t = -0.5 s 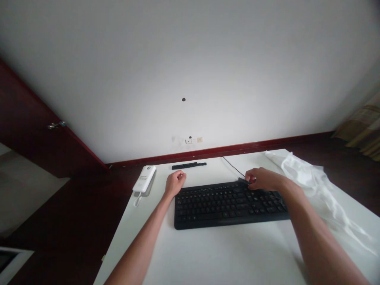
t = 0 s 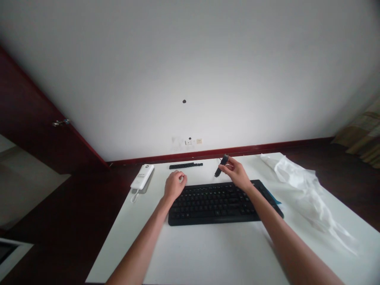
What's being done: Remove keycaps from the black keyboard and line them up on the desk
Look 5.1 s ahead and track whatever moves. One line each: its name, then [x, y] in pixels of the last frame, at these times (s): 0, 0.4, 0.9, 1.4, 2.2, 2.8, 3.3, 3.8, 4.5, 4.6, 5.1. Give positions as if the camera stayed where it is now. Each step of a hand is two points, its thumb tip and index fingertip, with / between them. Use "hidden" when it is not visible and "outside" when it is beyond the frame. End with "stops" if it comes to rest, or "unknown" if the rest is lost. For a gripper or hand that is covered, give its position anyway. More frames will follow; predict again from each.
black keycap puller brush tool: [221, 165] [222, 168] [218, 168] [222, 165] [221, 174] [220, 176] [218, 170] [220, 170] stops
left hand: [185, 176]/[186, 180] [208, 186]/[207, 181] [204, 180]/[205, 183] [210, 188]/[210, 186] stops
right hand: [219, 164]/[221, 164] [219, 164]/[221, 167] [217, 165]/[216, 164] [217, 170]/[215, 166] [215, 184]/[214, 180] [214, 184]/[211, 184] [211, 180]/[210, 178] [213, 180]/[212, 178] stops

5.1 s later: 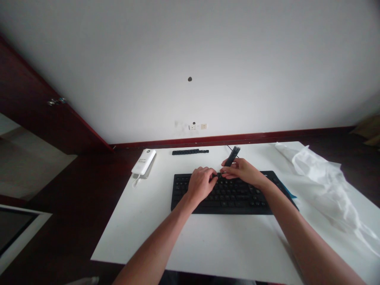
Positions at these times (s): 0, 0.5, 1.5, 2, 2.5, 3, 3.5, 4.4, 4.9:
black keycap puller brush tool: [232, 157] [237, 160] [235, 167] [234, 164] [233, 157] [244, 159] [244, 163] [242, 163] [238, 157]
left hand: [216, 178]/[216, 176] [221, 179]/[221, 176] [221, 177]/[220, 177] [221, 178]/[220, 176] [221, 178]/[220, 176] [222, 180]/[221, 176] [226, 178]/[225, 176] stops
right hand: [221, 169]/[222, 166] [228, 171]/[225, 168] [226, 176]/[226, 174] [226, 174]/[224, 171] [222, 169]/[224, 167] [232, 168]/[230, 165] [234, 173]/[231, 169] [232, 175]/[229, 171] [228, 170]/[228, 167]

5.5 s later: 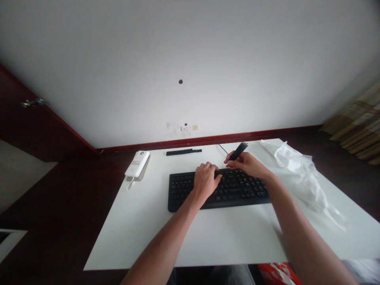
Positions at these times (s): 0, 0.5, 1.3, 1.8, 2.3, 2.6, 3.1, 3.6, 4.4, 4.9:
black keycap puller brush tool: [237, 152] [238, 158] [234, 155] [231, 152] [245, 163] [243, 171] [241, 165] stops
small black keycap: hidden hidden hidden hidden hidden hidden [212, 172] [208, 172] [202, 139] [203, 142]
left hand: [221, 175]/[218, 171] [222, 174]/[222, 172] [223, 174]/[221, 172] [223, 173]/[221, 172] [222, 172]/[220, 169] [188, 155]/[189, 158] [176, 156]/[176, 159] [175, 156]/[176, 159] [177, 156]/[177, 160] [178, 157]/[178, 161]
right hand: [227, 163]/[227, 161] [230, 169]/[228, 166] [225, 168]/[225, 165] [224, 165]/[225, 161] [248, 171]/[249, 172] [251, 176]/[251, 173] [213, 172]/[209, 171] [210, 173]/[207, 174] [204, 142]/[203, 141] [203, 143]/[202, 141]

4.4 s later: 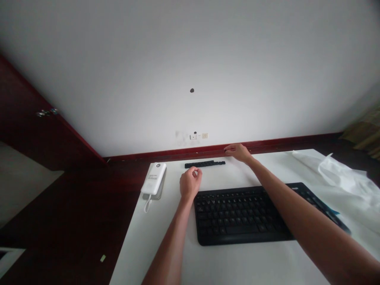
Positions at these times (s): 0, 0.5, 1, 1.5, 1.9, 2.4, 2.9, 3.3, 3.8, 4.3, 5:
small black keycap: [225, 150] [225, 153] [223, 159] [223, 159] [221, 159] [219, 160] [216, 160] stops
small black keycap: hidden hidden hidden hidden hidden hidden hidden hidden hidden [248, 192] [223, 154]
right hand: [227, 153]/[225, 151] [226, 154]/[224, 152] [225, 159]/[221, 157] [225, 155]/[224, 156] [222, 157]/[221, 159] [220, 158]/[220, 159] [217, 159]/[217, 161] [217, 159]/[216, 160] [225, 157]/[222, 158] [250, 193]/[247, 195] [224, 155]/[222, 154]

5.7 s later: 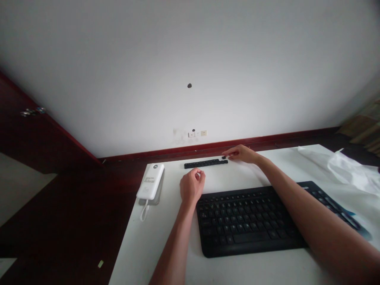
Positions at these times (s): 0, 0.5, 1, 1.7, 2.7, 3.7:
right hand: [228, 158]/[223, 155] [223, 157]/[222, 158] stops

